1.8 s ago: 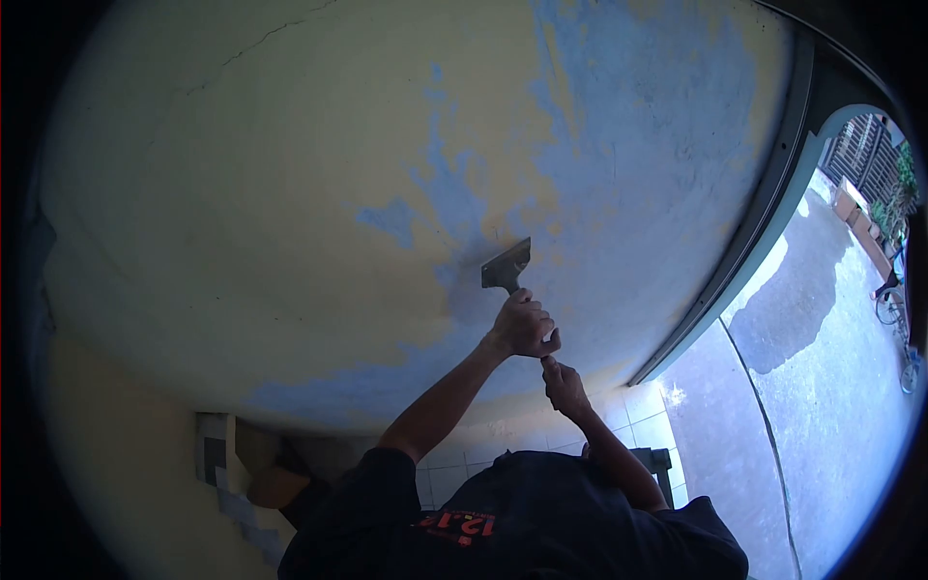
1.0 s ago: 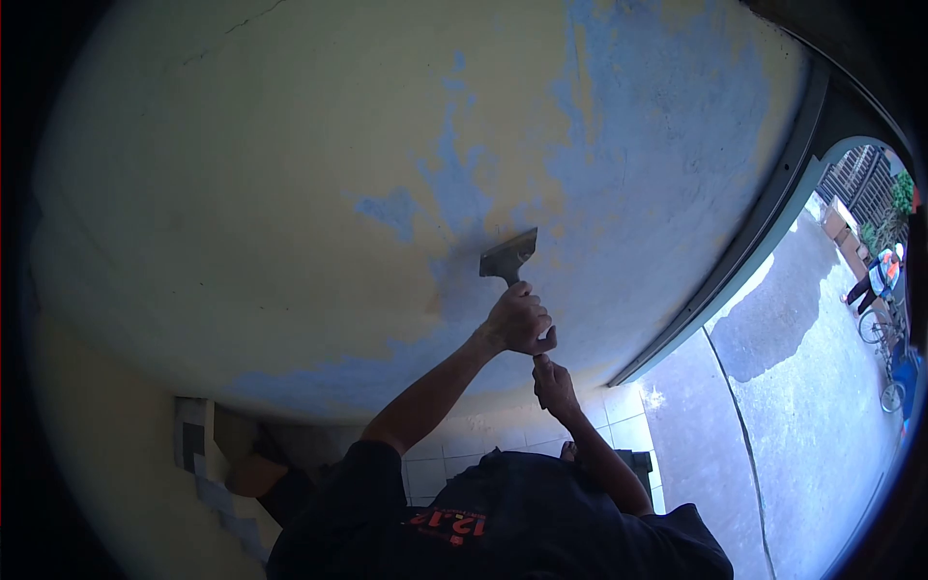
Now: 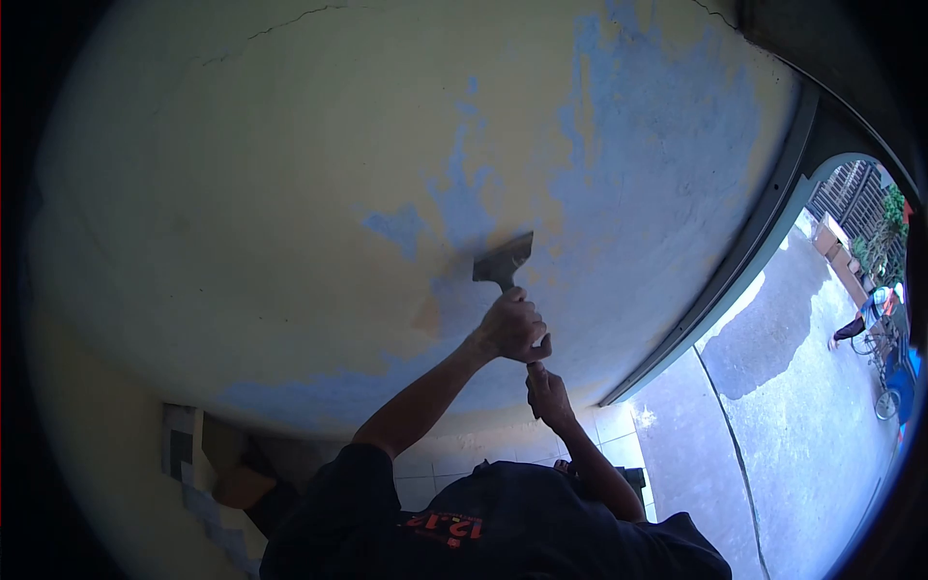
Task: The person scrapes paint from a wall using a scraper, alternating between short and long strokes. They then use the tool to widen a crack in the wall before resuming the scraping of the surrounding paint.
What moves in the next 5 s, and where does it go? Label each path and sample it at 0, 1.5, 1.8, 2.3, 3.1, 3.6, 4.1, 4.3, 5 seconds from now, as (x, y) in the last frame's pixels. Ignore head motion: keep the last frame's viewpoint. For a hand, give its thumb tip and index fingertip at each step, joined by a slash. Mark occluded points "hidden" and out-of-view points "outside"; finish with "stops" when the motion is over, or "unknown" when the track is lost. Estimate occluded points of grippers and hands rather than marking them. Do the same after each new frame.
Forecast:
metal paint scraper with black and yellow handle: (508, 286) (499, 292) (466, 341) (466, 341) (470, 341) (469, 327) (469, 327) (466, 323) (462, 323)
left hand: (542, 336)/(529, 335) (537, 341)/(522, 343) (506, 383)/(491, 385) (507, 384)/(492, 385) (504, 389)/(490, 390) (519, 357)/(500, 365) (524, 351)/(504, 359) stops
right hand: (538, 360)/(535, 393) (542, 364)/(536, 392) (693, 482)/(626, 451) (681, 560)/(644, 532) (490, 422)/(500, 405) (513, 406)/(509, 389) (521, 396)/(519, 385) stops

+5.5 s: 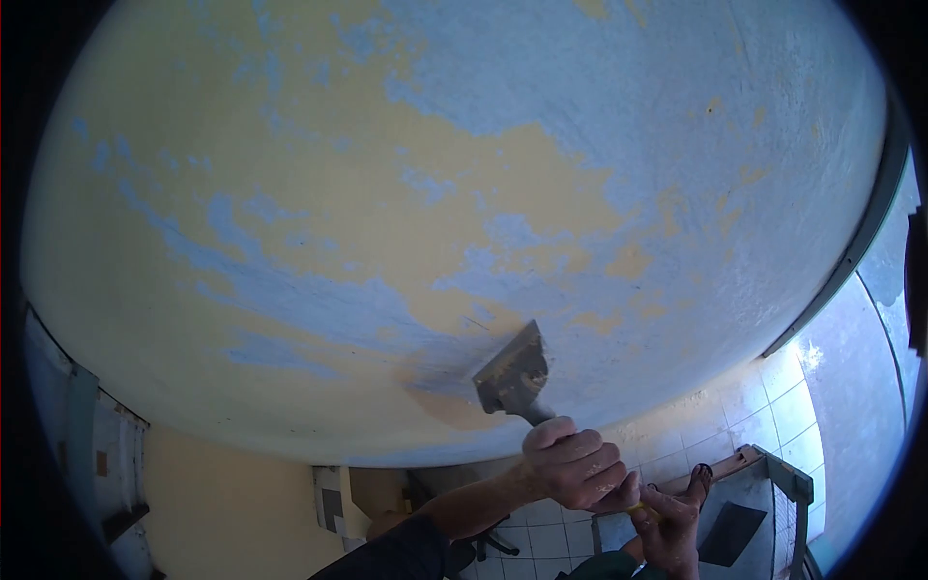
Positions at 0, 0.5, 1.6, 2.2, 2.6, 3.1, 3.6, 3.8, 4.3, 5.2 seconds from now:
metal paint scraper with black and yellow handle: (536, 415) (527, 418) (526, 416) (501, 416) (508, 418) (489, 414) (480, 416) (459, 413) (462, 414) (470, 415)
left hand: (631, 463)/(597, 477) (622, 469)/(586, 482) (629, 467)/(592, 480) (606, 479)/(571, 490) (597, 480)/(562, 489) (578, 479)/(546, 487) (567, 483)/(534, 491) (560, 481)/(527, 492) (553, 490)/(520, 493) (552, 492)/(520, 492)
right hand: (633, 509)/(635, 486) (625, 516)/(625, 491) (626, 514)/(627, 492) (614, 529)/(615, 496) (606, 527)/(608, 497) (593, 526)/(595, 495) (585, 528)/(584, 498) (574, 535)/(572, 501) (558, 540)/(559, 505) (561, 542)/(562, 503)

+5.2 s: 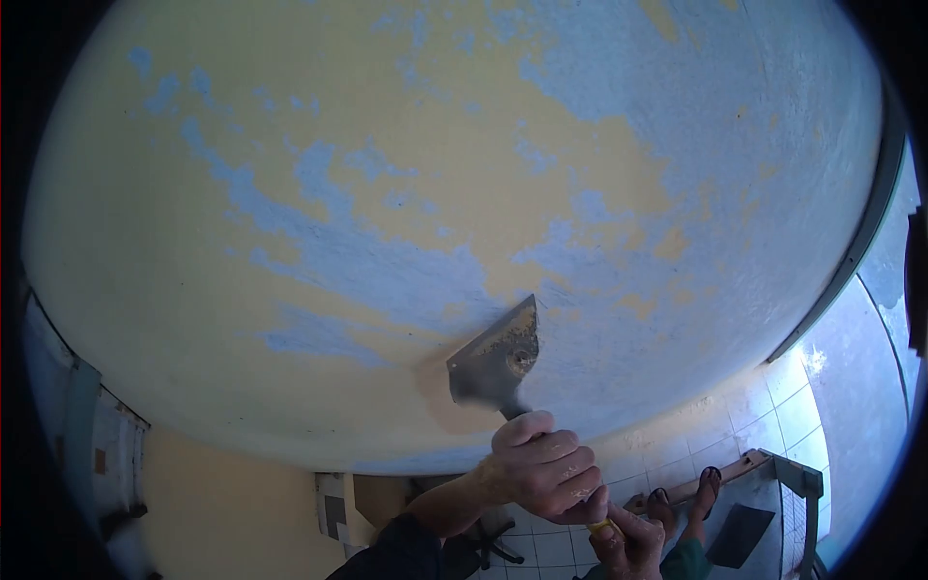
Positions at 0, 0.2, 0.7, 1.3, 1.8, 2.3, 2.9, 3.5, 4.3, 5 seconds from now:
metal paint scraper with black and yellow handle: (513, 410) (501, 405) (465, 394) (514, 395) (519, 402) (501, 401) (469, 382) (621, 409) (606, 410) (604, 401)
left hand: (600, 477)/(567, 481) (599, 477)/(564, 483) (586, 473)/(547, 480) (617, 467)/(582, 469) (618, 471)/(579, 476) (601, 475)/(566, 477) (591, 473)/(547, 478) (693, 447)/(665, 461) (688, 434)/(661, 451) (684, 429)/(658, 450)
right hand: (602, 529)/(599, 493) (601, 531)/(596, 492) (595, 532)/(591, 491) (614, 521)/(605, 485) (615, 525)/(610, 485) (601, 530)/(597, 493) (591, 532)/(589, 489) (680, 498)/(675, 476) (670, 487)/(671, 465) (668, 489)/(671, 460)

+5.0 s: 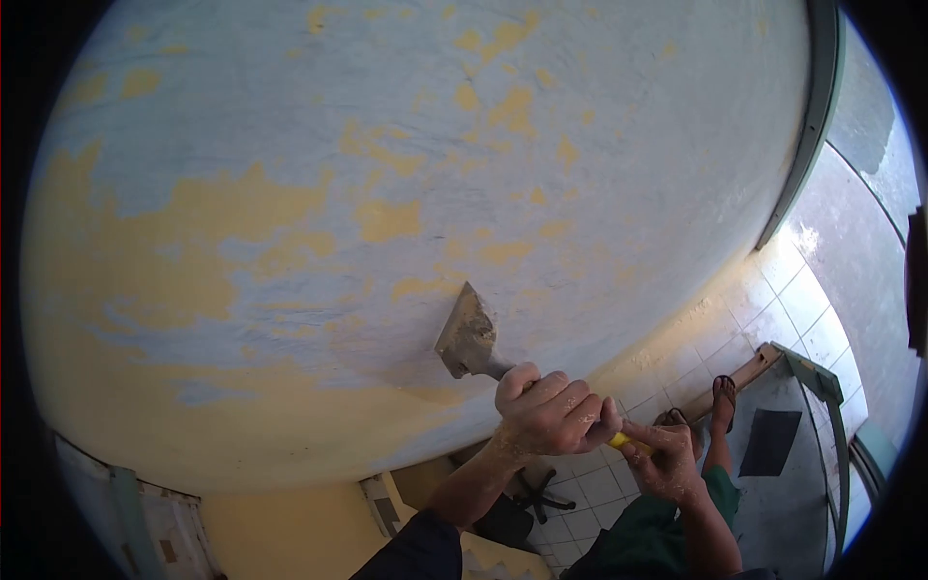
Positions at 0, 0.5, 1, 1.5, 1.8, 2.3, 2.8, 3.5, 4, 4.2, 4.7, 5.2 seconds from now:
metal paint scraper with black and yellow handle: (502, 371) (504, 381) (506, 381) (487, 382) (473, 384) (470, 377) (482, 375) (465, 381) (473, 381) (475, 382) (475, 381) (497, 375)
left hand: (599, 392)/(572, 420) (594, 404)/(568, 428) (593, 410)/(565, 432) (586, 414)/(556, 435) (577, 413)/(547, 433) (580, 414)/(553, 432) (590, 411)/(561, 429) (578, 415)/(546, 434) (580, 418)/(551, 435) (582, 417)/(551, 435) (579, 418)/(546, 437) (594, 415)/(557, 437)
right hand: (618, 451)/(612, 419) (613, 460)/(607, 429) (609, 470)/(604, 440) (606, 470)/(602, 446) (599, 468)/(592, 439) (600, 471)/(594, 439) (609, 471)/(602, 447) (604, 469)/(600, 445) (609, 475)/(602, 448) (611, 472)/(604, 445) (609, 477)/(603, 448) (613, 469)/(610, 441)

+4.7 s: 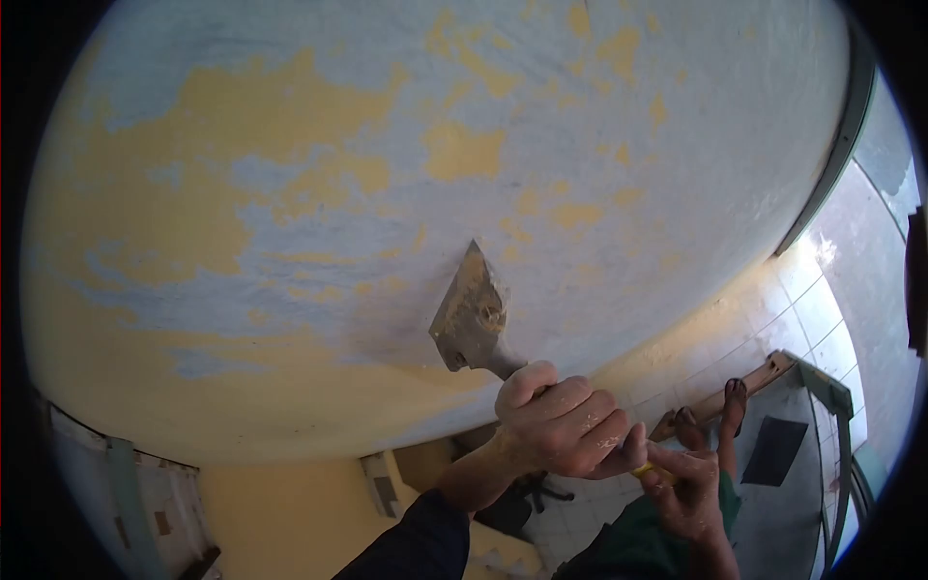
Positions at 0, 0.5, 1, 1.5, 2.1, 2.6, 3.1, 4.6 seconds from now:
metal paint scraper with black and yellow handle: (509, 367) (531, 362) (480, 369) (487, 354) (691, 464) (657, 495) (658, 523) (632, 310)
left hand: (624, 413)/(585, 432) (638, 411)/(595, 432) (611, 427)/(568, 445) (617, 417)/(571, 437) (520, 487)/(558, 476) (614, 451)/(619, 442) (632, 454)/(629, 433) (750, 380)/(705, 395)
right hand: (638, 477)/(634, 446) (642, 467)/(639, 438) (625, 489)/(623, 452) (626, 480)/(620, 450) (708, 524)/(726, 497) (680, 551)/(698, 516) (696, 570)/(712, 533) (740, 410)/(733, 367)

